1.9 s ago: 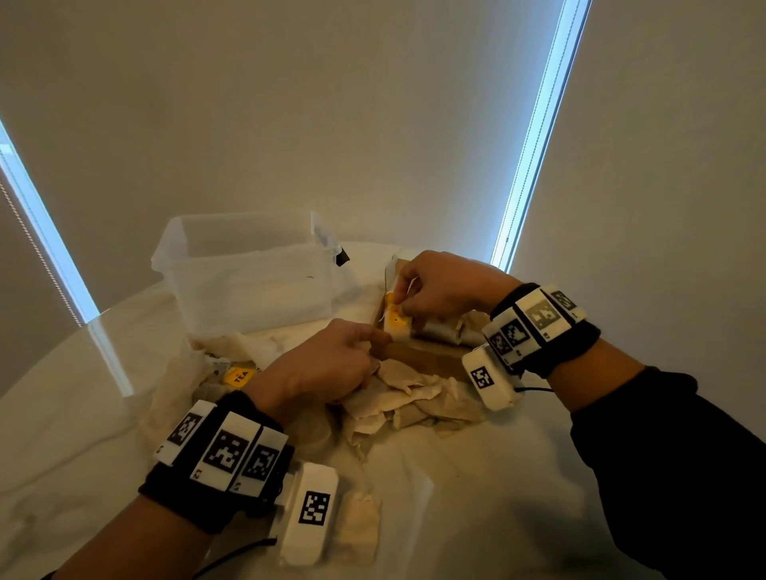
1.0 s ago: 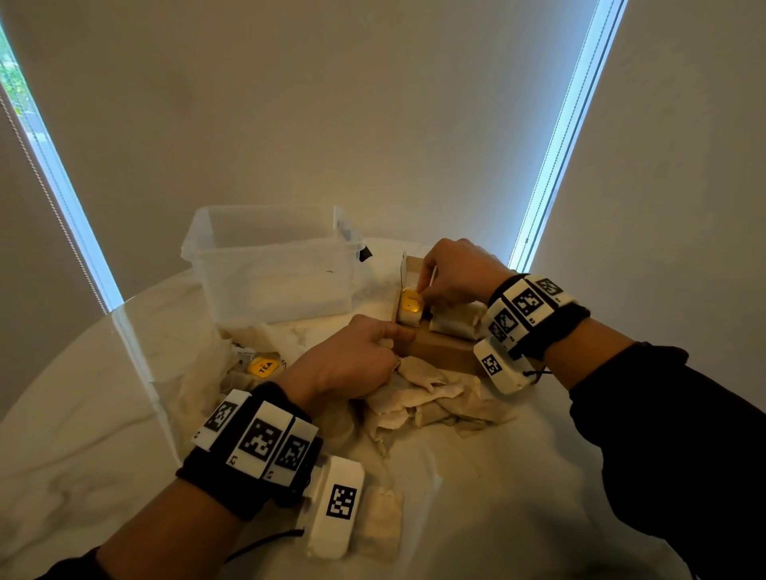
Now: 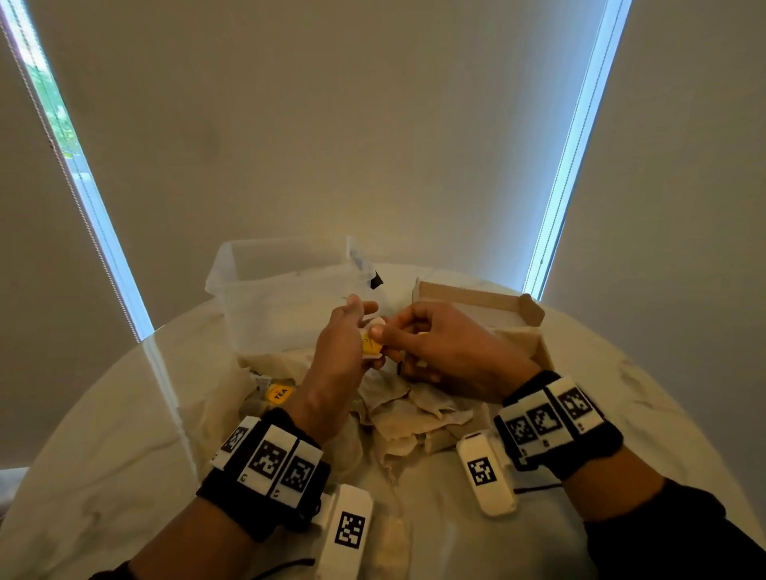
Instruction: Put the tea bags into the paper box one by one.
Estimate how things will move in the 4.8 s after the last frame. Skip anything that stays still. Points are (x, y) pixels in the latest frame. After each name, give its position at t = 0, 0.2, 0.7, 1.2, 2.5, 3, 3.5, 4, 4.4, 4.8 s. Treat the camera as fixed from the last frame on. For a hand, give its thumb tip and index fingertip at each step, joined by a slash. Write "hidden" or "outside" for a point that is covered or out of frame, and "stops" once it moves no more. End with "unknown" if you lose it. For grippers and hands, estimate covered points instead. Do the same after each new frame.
small tea bag with yellow tag: (372, 340) (381, 336) (407, 303) (400, 314) (405, 305) (439, 305) (417, 339) (422, 331) stops
small tea bag with yellow tag: hidden hidden (376, 340) hidden hidden hidden hidden (379, 365) (368, 331) (420, 296)
left hand: (350, 298)/(377, 307) (364, 308)/(385, 313) (382, 305)/(392, 319) (380, 300)/(384, 309) (390, 298)/(396, 300) (407, 339)/(412, 336) (413, 353)/(422, 360) (380, 310)/(401, 323) (337, 285)/(363, 287) (390, 311)/(402, 308)
right hand: (376, 325)/(383, 336) (390, 313)/(396, 320) (421, 292)/(425, 277) (405, 290)/(395, 292) (413, 293)/(415, 291) (435, 296)/(440, 290) (423, 338)/(425, 336) (416, 296)/(426, 293) (382, 331)/(387, 323) (424, 278)/(422, 273)

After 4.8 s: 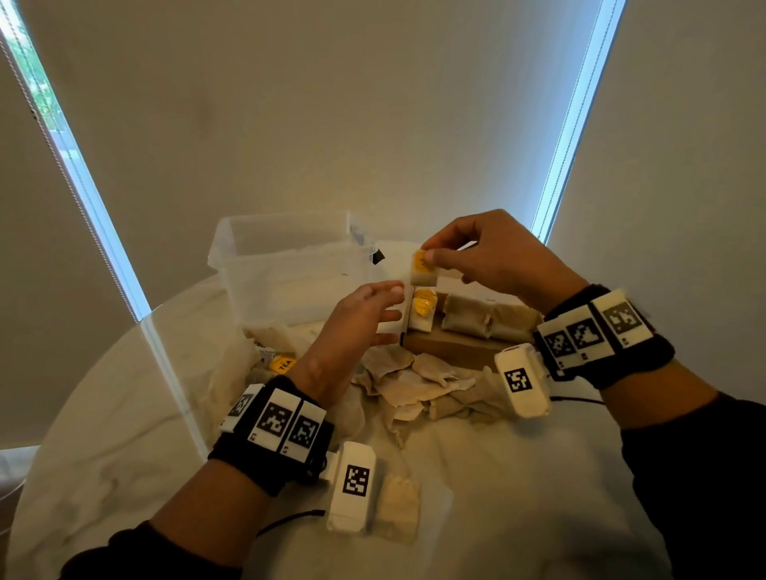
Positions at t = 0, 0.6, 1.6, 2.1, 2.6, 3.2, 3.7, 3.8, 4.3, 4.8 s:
small tea bag with yellow tag: (424, 268) (421, 326) (425, 322) (430, 313) stops
bunch of beige tea bags: (423, 385) (423, 385) (423, 385) (493, 403) (510, 354) (393, 324) (391, 333) (390, 327) (413, 358) (402, 359)
flat beige tea bag: hidden hidden hidden hidden hidden hidden (423, 286) (429, 277) (436, 299) (436, 281)
left hand: (394, 284)/(405, 280) (414, 318)/(422, 326) (411, 318)/(420, 325) (506, 374)/(486, 356) (473, 360)/(477, 347) (371, 258)/(400, 288) (382, 254)/(393, 283) (384, 254)/(400, 277) (423, 268)/(431, 277) (409, 259)/(414, 272)
right hand: (427, 250)/(426, 245) (430, 323)/(421, 315) (424, 308)/(433, 303) (504, 222)/(494, 236) (528, 237)/(514, 251) (393, 292)/(398, 287) (452, 258)/(445, 263) (458, 258)/(447, 263) (453, 250)/(444, 266) (459, 255)/(448, 256)

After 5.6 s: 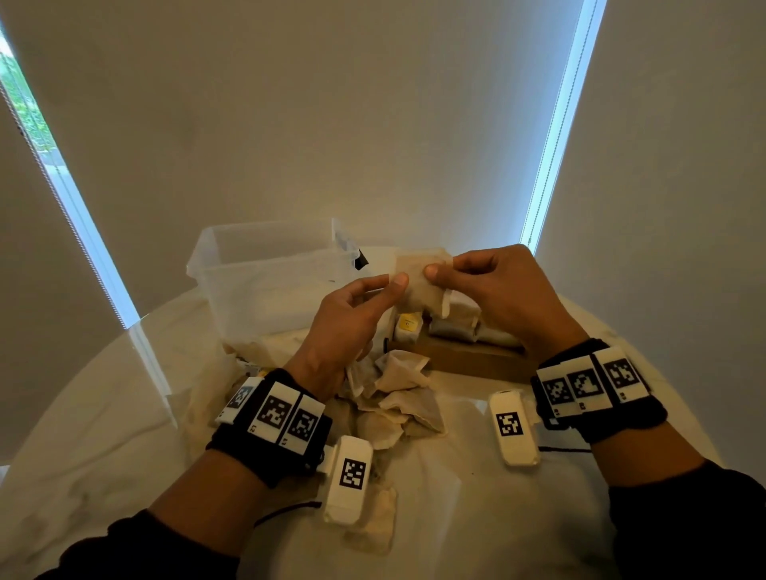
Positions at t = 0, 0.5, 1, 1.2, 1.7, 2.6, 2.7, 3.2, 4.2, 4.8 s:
bunch of beige tea bags: (364, 371) (368, 373) (368, 383) (365, 385) (365, 387) (371, 369) (370, 369) (367, 366) (362, 368) (367, 373)
flat beige tea bag: (423, 282) (422, 289) (453, 311) (450, 321) stops
flat beige tea bag: hidden hidden hidden hidden hidden (406, 326) (402, 275) (387, 283) (395, 251) (412, 279)
left hand: (397, 274)/(393, 276) (412, 294)/(407, 289) (414, 310)/(419, 317) (414, 313)/(421, 321) (413, 314)/(421, 321) (371, 271)/(394, 303) (362, 255)/(400, 298) (364, 253)/(382, 261) (356, 230)/(371, 239) (386, 252)/(387, 254)
right hand: (435, 266)/(436, 268) (435, 273)/(435, 277) (461, 304)/(464, 298) (460, 319)/(459, 309) (443, 321)/(441, 312) (411, 311)/(411, 314) (421, 265)/(419, 265) (424, 260)/(418, 258) (415, 223)/(412, 226) (415, 240)/(413, 240)

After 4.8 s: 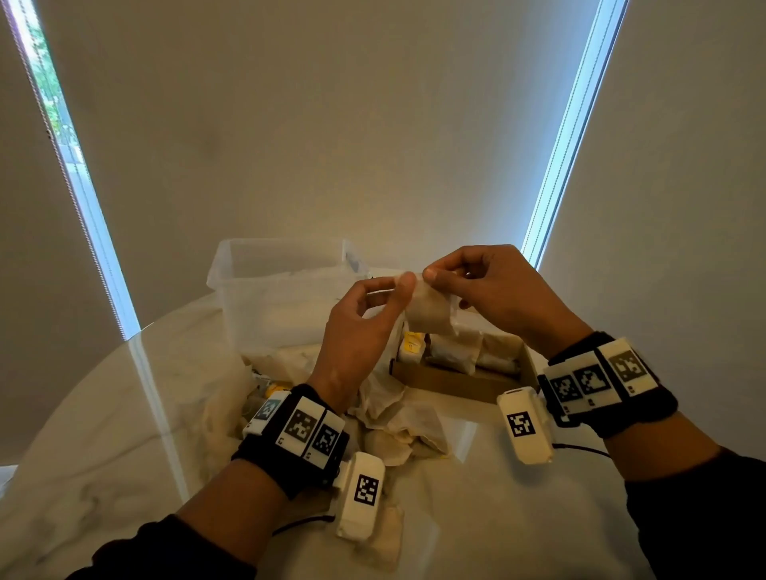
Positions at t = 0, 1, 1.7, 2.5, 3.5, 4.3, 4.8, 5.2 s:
bunch of beige tea bags: (376, 392) (380, 409) (381, 408) (381, 411) (338, 361) (345, 385) (354, 393) (351, 396)
flat beige tea bag: (429, 306) (500, 349) (501, 355) (491, 365) (504, 362) (504, 362) (504, 362) hidden
flat beige tea bag: hidden hidden hidden hidden hidden hidden (424, 446) (417, 399)
left hand: (405, 279)/(404, 281) (432, 345)/(438, 357) (431, 344)/(437, 359) (431, 347)/(437, 362) (346, 255)/(375, 292) (366, 282)/(386, 318) (378, 300)/(393, 337) (385, 298)/(400, 335)
right hand: (431, 269)/(428, 269) (504, 346)/(513, 338) (511, 341)/(515, 321) (494, 363)/(494, 364) (379, 508)/(350, 457) (413, 500)/(377, 449) (410, 465)/(387, 453) (430, 380)/(419, 371)

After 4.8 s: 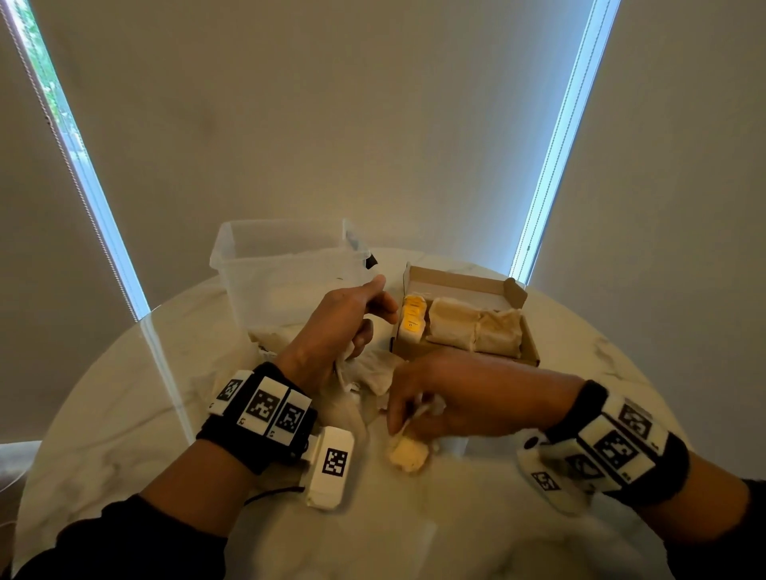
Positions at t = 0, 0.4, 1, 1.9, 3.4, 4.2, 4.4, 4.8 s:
bunch of beige tea bags: (354, 365) (351, 368) (359, 375) (374, 364) (370, 375) (371, 385) (370, 389) (371, 373)
flat beige tea bag: (421, 413) (415, 368) (424, 325) (424, 321) (464, 311) (449, 322) (445, 320) (451, 313)
left hand: (376, 275)/(391, 311) (382, 273)/(398, 309) (406, 282)/(417, 300) (405, 283)/(408, 297) (412, 310)/(413, 316) (417, 326)/(423, 335) (419, 333)/(426, 335) (392, 310)/(405, 326)
right hand: (407, 430)/(386, 420) (426, 351)/(416, 342) (433, 283)/(418, 289) (432, 278)/(423, 270) (473, 305)/(478, 301) (462, 313)/(456, 305) (472, 335)/(442, 325) (427, 360)/(417, 346)

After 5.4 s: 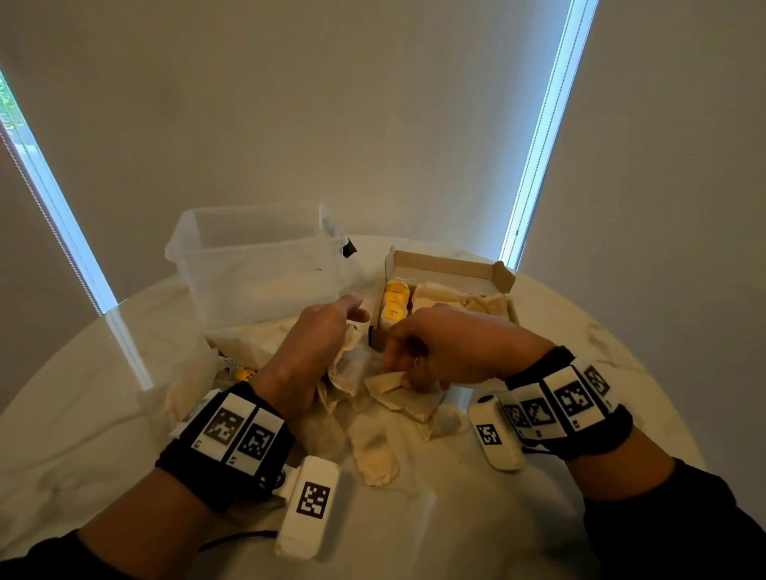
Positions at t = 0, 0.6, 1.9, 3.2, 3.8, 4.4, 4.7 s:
bunch of beige tea bags: (346, 364) (362, 375) (357, 390) (357, 392) (354, 363) (354, 370) (358, 372)
flat beige tea bag: (406, 392) (435, 312) (487, 312) (473, 324) hidden hidden hidden
flat beige tea bag: hidden hidden hidden hidden (340, 330) (385, 289) (391, 275)
left hand: (356, 290)/(374, 315) (388, 284)/(399, 287) (406, 320)/(409, 322) (404, 322)/(410, 322) (315, 260)/(364, 282) (355, 272)/(363, 283) (359, 264)/(369, 271)
right hand: (403, 374)/(384, 364) (435, 273)/(430, 276) (486, 294)/(485, 293) (481, 326)/(466, 316) (347, 308)/(361, 297) (391, 268)/(390, 266) (397, 253)/(392, 248)

